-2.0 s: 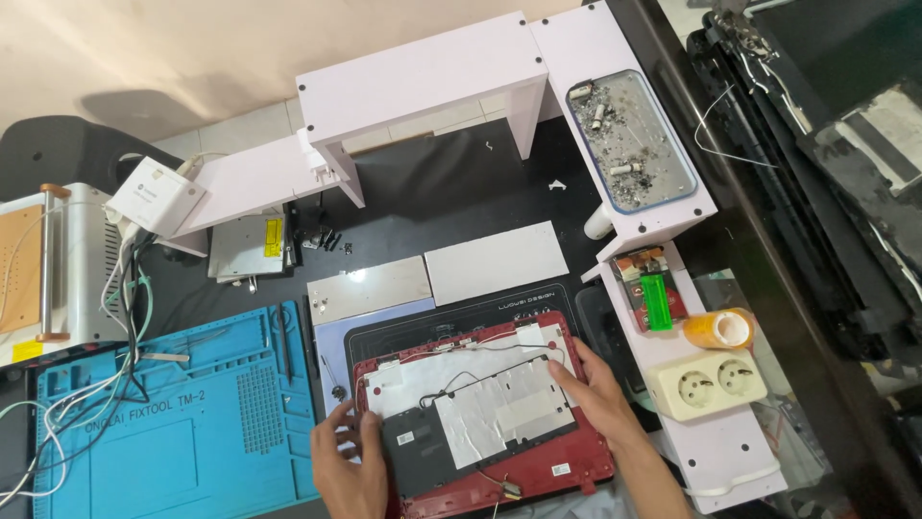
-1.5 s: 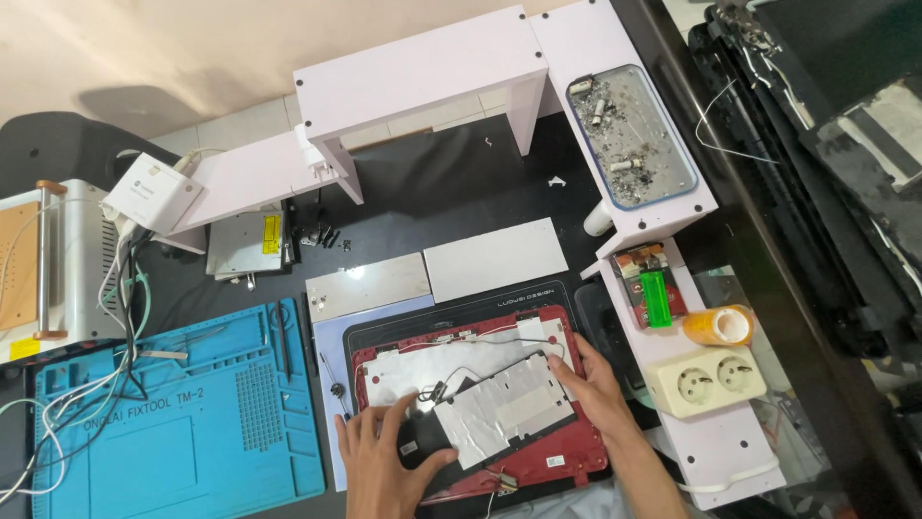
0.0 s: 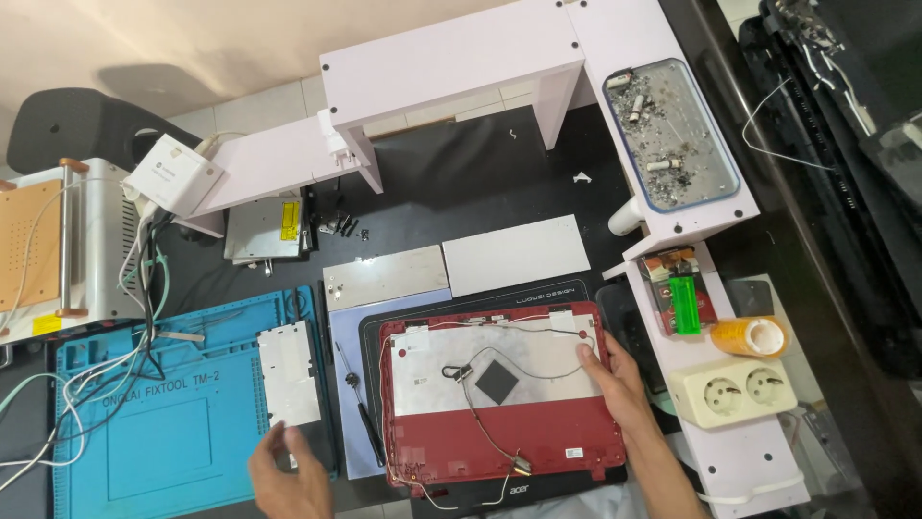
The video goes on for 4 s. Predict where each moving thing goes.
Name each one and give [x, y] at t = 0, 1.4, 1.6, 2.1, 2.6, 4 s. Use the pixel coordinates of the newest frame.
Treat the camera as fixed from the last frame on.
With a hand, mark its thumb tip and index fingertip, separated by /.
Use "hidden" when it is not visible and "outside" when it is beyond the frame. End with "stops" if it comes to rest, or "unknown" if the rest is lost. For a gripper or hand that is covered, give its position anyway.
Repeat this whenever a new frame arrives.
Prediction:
red laptop lid cover: [498, 398] [491, 203] [492, 189] [493, 220] [478, 262] [470, 274]
black Acer laptop: [507, 487] [507, 487] [507, 487] [507, 487] [507, 487] [507, 418]
left hand: [295, 431]/[279, 430] [387, 244]/[396, 243] [387, 231]/[400, 233] [385, 254]/[394, 253] [372, 292]/[372, 292] [424, 423]/[410, 418]
right hand: [581, 346]/[572, 328] [594, 343]/[581, 339] [595, 344]/[584, 338] [587, 351]/[596, 330] [576, 379]/[607, 331] [582, 391]/[600, 361]

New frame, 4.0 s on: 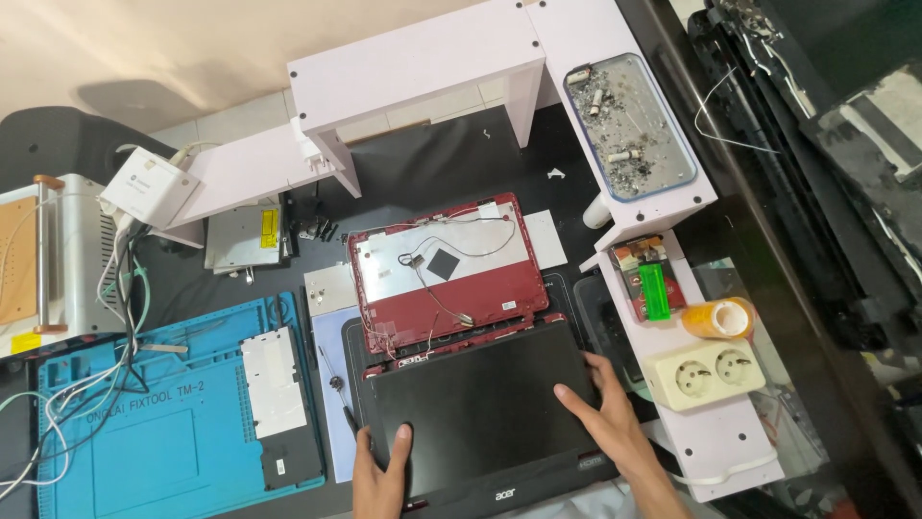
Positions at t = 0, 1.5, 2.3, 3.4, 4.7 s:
black Acer laptop: [487, 418] [486, 439] [494, 444] [453, 389] [443, 173]
left hand: [405, 427]/[392, 423] [362, 408]/[388, 420] [345, 419]/[378, 404] [371, 393]/[342, 370] [374, 193]/[373, 202]
right hand: [560, 388]/[578, 357] [562, 400]/[556, 388] [568, 399]/[552, 386] [533, 354]/[525, 325] [540, 172]/[531, 134]

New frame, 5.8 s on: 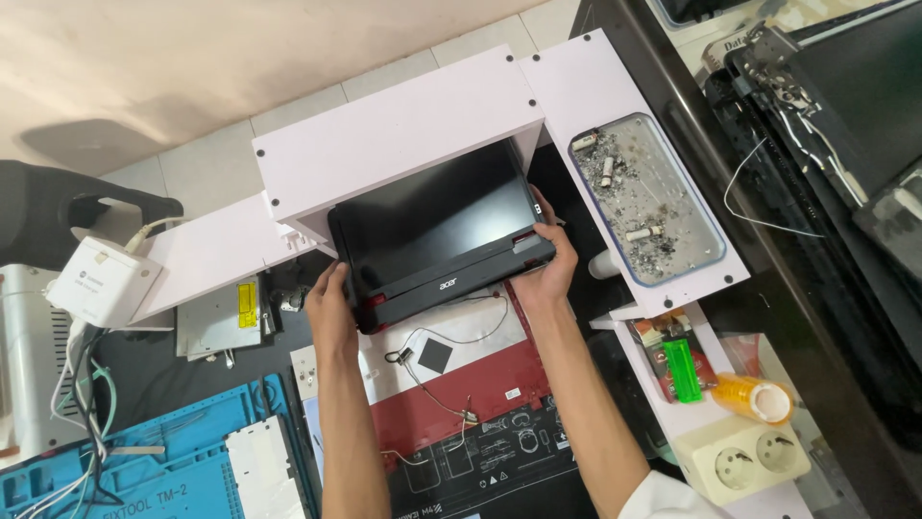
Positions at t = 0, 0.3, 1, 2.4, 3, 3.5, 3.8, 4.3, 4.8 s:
red laptop lid cover: [447, 372] [447, 372] [447, 372] [447, 372] [447, 372] [448, 386] [449, 386] [451, 390] [461, 394]
left hand: [340, 266]/[341, 260] [344, 270]/[336, 259] [338, 284]/[335, 267] [344, 289]/[339, 272] [340, 295]/[341, 279] [352, 349]/[358, 332] [354, 349]/[361, 333] [363, 349]/[370, 337] [377, 352]/[385, 337]
right hand: [542, 227]/[530, 188] [541, 222]/[526, 194] [544, 227]/[530, 205] [535, 226]/[526, 200] [534, 236]/[525, 209] [537, 241]/[526, 219] [539, 242]/[526, 219] [537, 241]/[528, 220] [530, 260]/[541, 237]

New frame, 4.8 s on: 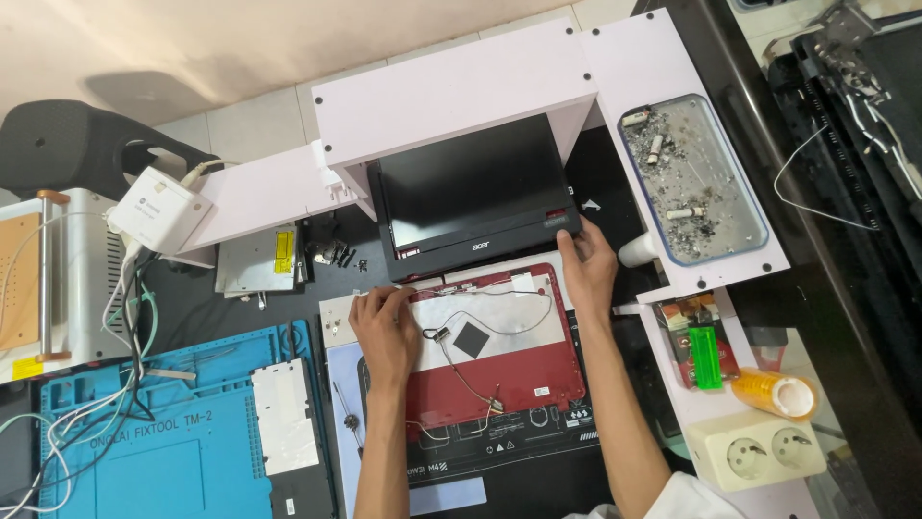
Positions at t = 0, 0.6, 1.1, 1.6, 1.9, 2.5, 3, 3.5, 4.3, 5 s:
left hand: [403, 303]/[412, 290] [410, 305]/[415, 296] [410, 305]/[414, 297] [409, 306]/[413, 298] [409, 307]/[413, 299] [420, 307]/[417, 300] [419, 306]/[418, 301] [422, 305]/[418, 303] [433, 309]/[433, 299] [445, 303]/[447, 293]
right hand: [562, 235]/[575, 214] [535, 303]/[535, 281] [537, 297]/[538, 289] [537, 297]/[536, 290] [537, 295]/[536, 289] [533, 297]/[537, 292] [533, 296]/[538, 292] [533, 294]/[539, 292] [485, 307]/[488, 298] [485, 301]/[490, 296]

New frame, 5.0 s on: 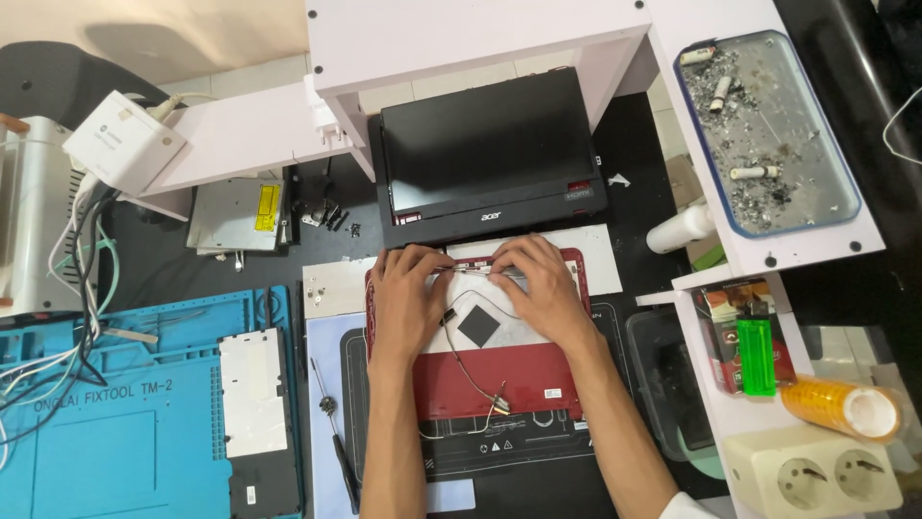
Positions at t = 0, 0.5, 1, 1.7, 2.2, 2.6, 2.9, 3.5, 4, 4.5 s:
left hand: [447, 276]/[450, 265] [456, 278]/[456, 271] [457, 275]/[458, 269] [453, 275]/[459, 270] [454, 290]/[463, 271] [459, 295]/[468, 271] [467, 301]/[475, 268] [470, 306]/[482, 269] [466, 305]/[483, 271] [484, 303]/[489, 272]

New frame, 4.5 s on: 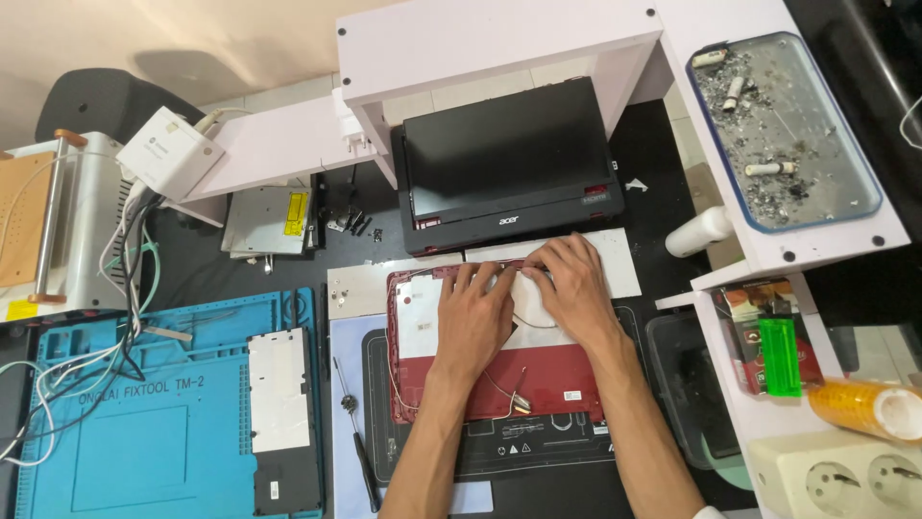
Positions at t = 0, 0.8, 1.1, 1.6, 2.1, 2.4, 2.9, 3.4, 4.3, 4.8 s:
left hand: [505, 299]/[510, 269] [504, 303]/[513, 271] [506, 300]/[514, 270] [512, 294]/[516, 261] [508, 299]/[518, 262] [509, 298]/[518, 262] [511, 296]/[523, 260] stops
right hand: [527, 271]/[532, 267] [527, 260]/[532, 258] [526, 259]/[533, 257] [526, 268]/[533, 263] [534, 271]/[538, 266] [539, 275]/[542, 267] [549, 265]/[555, 262] stops

